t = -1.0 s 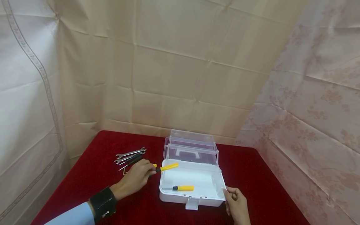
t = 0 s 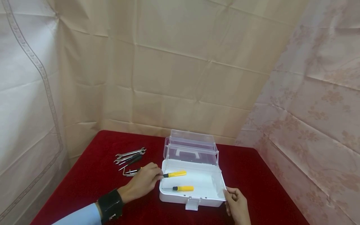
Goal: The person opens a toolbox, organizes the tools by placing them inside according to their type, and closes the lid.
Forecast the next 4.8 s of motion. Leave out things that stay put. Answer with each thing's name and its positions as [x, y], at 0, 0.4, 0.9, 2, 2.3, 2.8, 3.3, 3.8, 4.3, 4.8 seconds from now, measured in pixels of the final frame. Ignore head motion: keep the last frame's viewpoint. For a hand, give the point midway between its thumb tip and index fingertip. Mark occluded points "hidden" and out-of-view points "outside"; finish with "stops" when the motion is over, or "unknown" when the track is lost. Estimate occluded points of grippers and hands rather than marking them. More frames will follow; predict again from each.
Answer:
yellow-handled screwdriver: [174, 174] [176, 178] [179, 181] hidden hidden hidden hidden hidden hidden hidden
left hand: [163, 178] [165, 180] [169, 181] [170, 182] [152, 172] [133, 175] [128, 174] [126, 172] [125, 170] [128, 169]

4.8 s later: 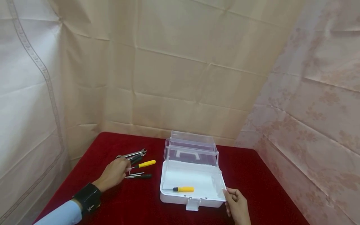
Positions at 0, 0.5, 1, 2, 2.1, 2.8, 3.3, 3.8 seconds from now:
yellow-handled screwdriver: [143, 164] [144, 164] [146, 163] [149, 161] [150, 161] [153, 162] [156, 164] [158, 165]
left hand: [129, 170] [131, 169] [133, 168] [136, 166] [137, 166] [140, 167] [142, 168] [145, 169]

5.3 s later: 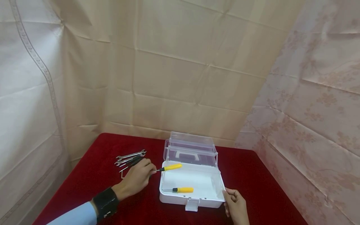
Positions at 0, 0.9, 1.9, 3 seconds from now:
yellow-handled screwdriver: [169, 167] [175, 174] [180, 184] [183, 193]
left hand: [156, 172] [162, 175] [168, 181] [132, 161]

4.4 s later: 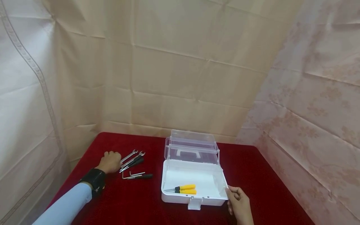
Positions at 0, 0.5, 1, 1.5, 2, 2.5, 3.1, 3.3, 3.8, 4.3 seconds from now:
silver open-ended wrench: [127, 157] [128, 157] [130, 155] [132, 155] [137, 152] [139, 151] [141, 151] [143, 151] [147, 153] [147, 154]
left hand: [120, 164] [121, 164] [122, 162] [125, 161] [127, 160] [130, 158] [133, 158] [134, 158] [138, 160] [138, 161]

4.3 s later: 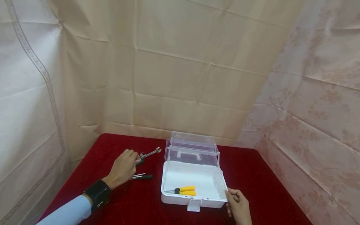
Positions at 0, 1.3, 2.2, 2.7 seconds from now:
silver open-ended wrench: [148, 154] [158, 157] [167, 160] [172, 159]
left hand: [139, 161] [151, 161] [158, 162] [165, 161]

